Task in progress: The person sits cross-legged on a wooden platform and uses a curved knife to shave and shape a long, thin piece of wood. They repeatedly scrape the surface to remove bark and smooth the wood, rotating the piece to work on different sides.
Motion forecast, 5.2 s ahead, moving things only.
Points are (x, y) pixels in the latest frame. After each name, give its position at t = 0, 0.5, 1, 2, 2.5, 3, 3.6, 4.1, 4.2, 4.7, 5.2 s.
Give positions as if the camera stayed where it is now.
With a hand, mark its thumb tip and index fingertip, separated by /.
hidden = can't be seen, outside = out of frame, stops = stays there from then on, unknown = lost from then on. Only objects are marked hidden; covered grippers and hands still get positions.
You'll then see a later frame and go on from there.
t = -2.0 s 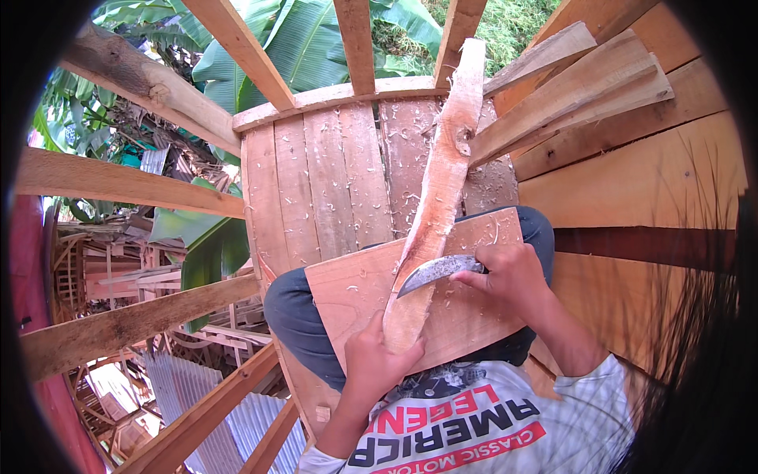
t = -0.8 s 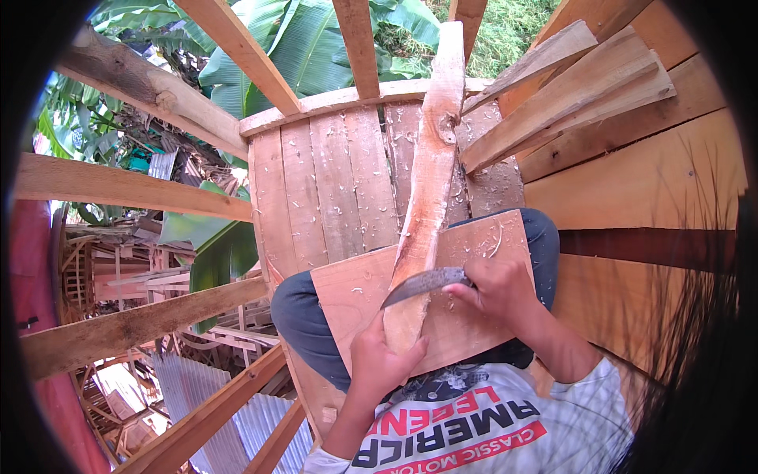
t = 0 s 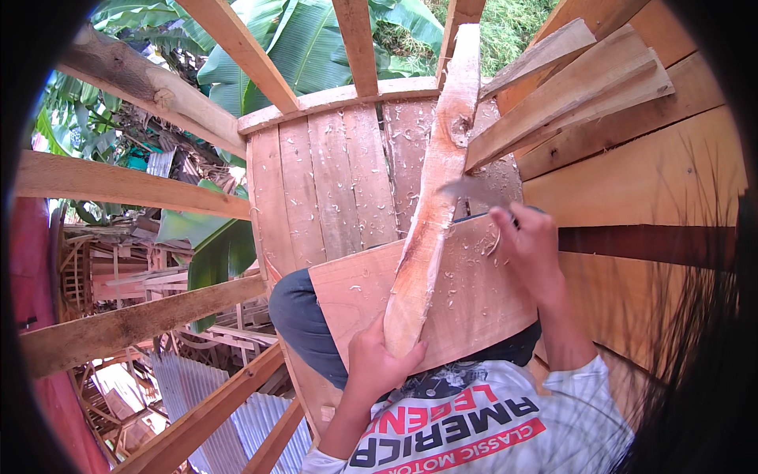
curved knife: (483, 193) (473, 220) (466, 224) (443, 266) (444, 265) (477, 211) (469, 234) (461, 249) (472, 233) (467, 229) (447, 262)
long pale wood piece with a knot: (438, 190) (438, 191) (434, 194) (437, 193) (437, 196) (440, 194) (448, 196) (452, 195) (452, 199) (445, 200) (439, 200)
right hand: (483, 223)/(510, 231) (479, 230)/(508, 238) (466, 252)/(493, 253) (454, 277)/(481, 272) (457, 273)/(486, 269) (483, 225)/(512, 235) (482, 245)/(507, 248) (474, 265)/(500, 263) (479, 254)/(505, 256) (478, 247)/(502, 252) (462, 275)/(490, 273)

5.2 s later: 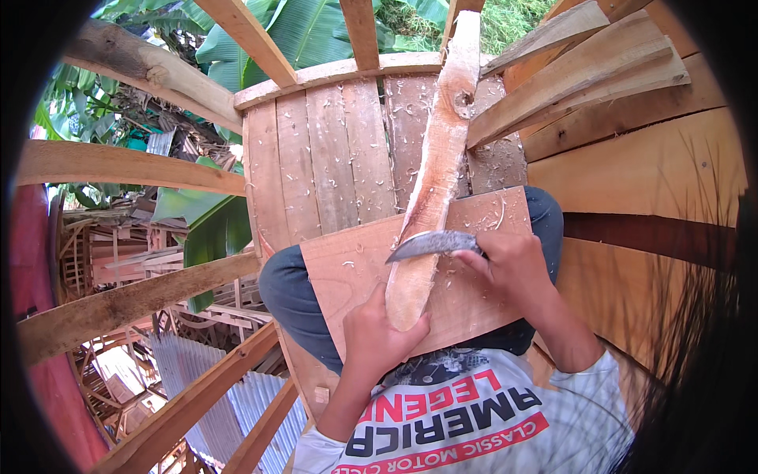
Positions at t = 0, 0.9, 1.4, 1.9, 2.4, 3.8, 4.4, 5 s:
curved knife: (443, 242) (462, 209) (458, 214) (443, 258) (453, 271) (454, 271) (465, 236) (457, 287)
long pale wood piece with a knot: (436, 175) (455, 177) (435, 176) (417, 169) (430, 170) (454, 203) (438, 192) (471, 199)
left hand: (428, 313)/(399, 285) (427, 320)/(402, 293) (422, 316)/(400, 280) (411, 331)/(398, 291) (432, 352)/(412, 306) (435, 376)/(427, 360) (424, 365)/(420, 339) (423, 365)/(417, 353)
right hand: (458, 255)/(489, 254) (475, 223)/(502, 228) (465, 236)/(491, 235) (448, 274)/(476, 272) (457, 286)/(486, 275) (458, 287)/(495, 275) (474, 263)/(486, 259) (492, 322)/(470, 309)

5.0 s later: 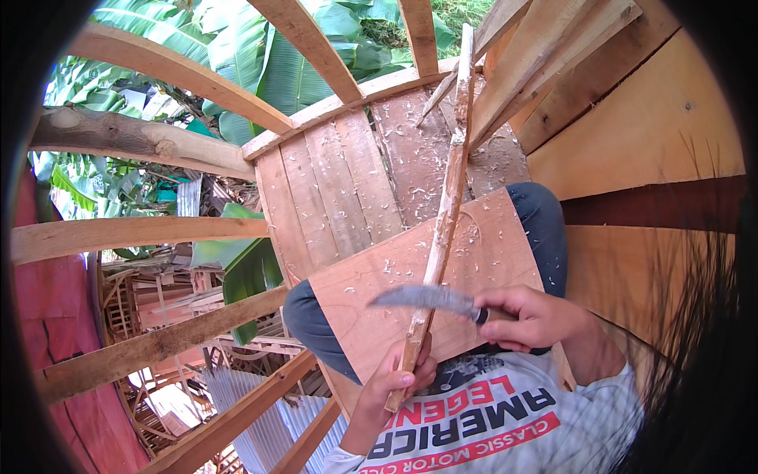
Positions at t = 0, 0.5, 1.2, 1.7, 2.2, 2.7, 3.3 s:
curved knife: (443, 300) (457, 290) (460, 266) (451, 298) (455, 319) (449, 321) (465, 275)
long pale wood piece with a knot: (448, 213) (430, 217) (398, 255) (392, 263) (381, 263) (380, 260) (360, 215)
left hand: (414, 375)/(419, 363) (396, 372)/(411, 360) (409, 383)/(448, 357) (403, 361)/(444, 343) (406, 366)/(440, 360) (411, 382)/(440, 371) (411, 385)/(417, 371)
right hand: (481, 329)/(459, 319) (499, 308)/(481, 291) (482, 313)/(491, 298) (467, 314)/(480, 306) (462, 329)/(494, 322) (456, 327)/(494, 307) (470, 291)/(493, 287)

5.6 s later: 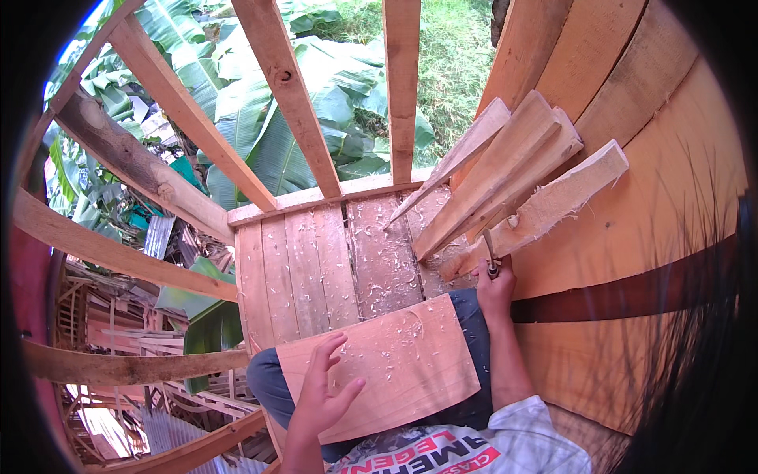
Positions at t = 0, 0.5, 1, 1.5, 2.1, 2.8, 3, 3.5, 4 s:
curved knife: (490, 251) (483, 247) (481, 262) (486, 283) (489, 284) (485, 274) (496, 291) (431, 250) (420, 209)
tapered wood slat with bark edge: (456, 158) (456, 158) (456, 158) (456, 158) (445, 141) (256, 136) (239, 180) (312, 308) (355, 274)
left hand: (361, 381)/(344, 338) (370, 380)/(352, 336) (355, 376)/(337, 334) (434, 186)/(427, 161) (441, 159)/(432, 149) (268, 147)/(255, 138) (205, 193)/(194, 183) (277, 344)/(259, 325) (310, 400)/(251, 372)
right hand: (482, 258)/(489, 259) (477, 257)/(488, 255) (478, 268)/(499, 254) (482, 283)/(497, 268) (482, 282)/(497, 268) (482, 278)/(494, 266) (479, 279)/(485, 277) (351, 282)/(347, 256) (356, 257)/(360, 248)

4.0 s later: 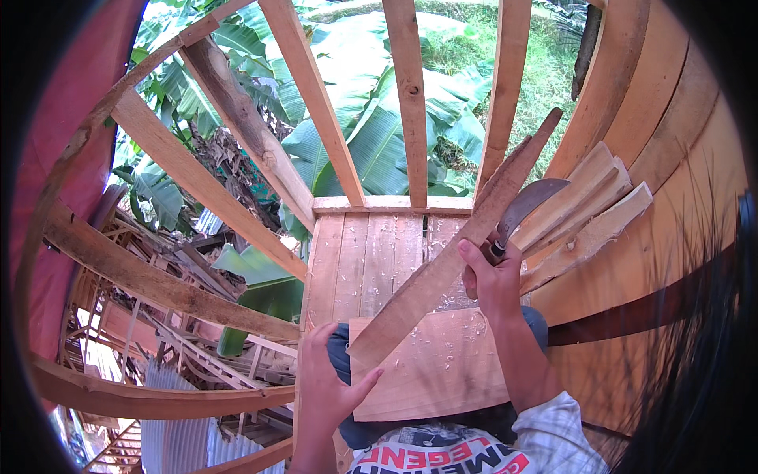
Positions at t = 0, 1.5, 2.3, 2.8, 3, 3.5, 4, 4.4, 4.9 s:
curved knife: (514, 213) (459, 329) (476, 323) (474, 333) (474, 328) (466, 341) (491, 310) (474, 342) (477, 338)
tapered wood slat with bark edge: (456, 255) (450, 248) (462, 268) (459, 260) (451, 259) (455, 262) (470, 271) stops
left hand: (378, 366)/(334, 326) (425, 368)/(395, 348) (432, 388)/(405, 372) (434, 379)/(405, 362) (432, 381)/(403, 363) (428, 380)/(401, 360) (436, 388)/(404, 370) (438, 388)/(408, 367) (440, 389)/(410, 369)
right hand: (461, 240)/(463, 236) (456, 339)/(491, 332) (474, 331)/(506, 329) (468, 342)/(503, 337) (471, 335)/(506, 333) (463, 350)/(494, 347) (491, 318)/(518, 325) (475, 348)/(504, 347) (477, 341)/(510, 339)

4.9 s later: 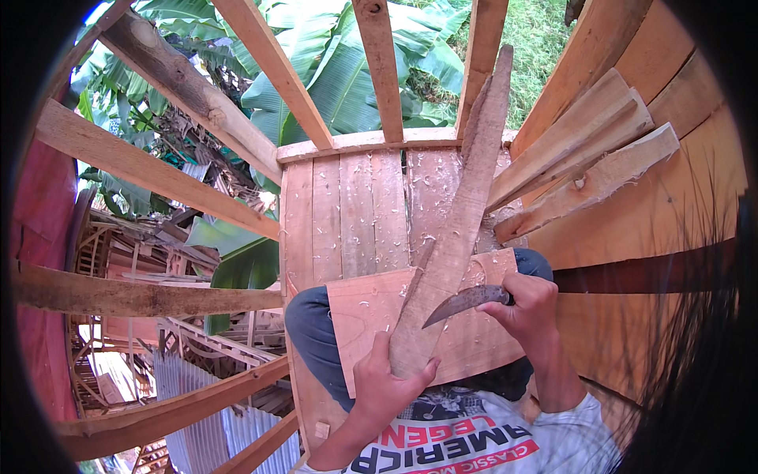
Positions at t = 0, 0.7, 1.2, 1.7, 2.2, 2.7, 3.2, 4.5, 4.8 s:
curved knife: (476, 296) (483, 293) (516, 256) (486, 295) (525, 248) (488, 292) (529, 256) (489, 293) (494, 289)
tapered wood slat with bark edge: (463, 219) (471, 229) (481, 248) (468, 239) (487, 269) (467, 249) (468, 256) (472, 246) (473, 251)
left hand: (438, 359)/(401, 337) (438, 367)/(405, 342) (445, 383)/(414, 361) (434, 376)/(405, 357) (443, 392)/(415, 375) (436, 384)/(406, 366) (434, 388)/(408, 371) (432, 378)/(402, 361) (436, 381)/(404, 366)
right hand: (477, 300)/(515, 295) (480, 304)/(516, 299) (511, 268)/(541, 274) (484, 307)/(520, 301) (523, 263)/(549, 272) (486, 303)/(520, 296) (522, 270)/(549, 280) (488, 308)/(520, 300) (492, 300)/(527, 293)

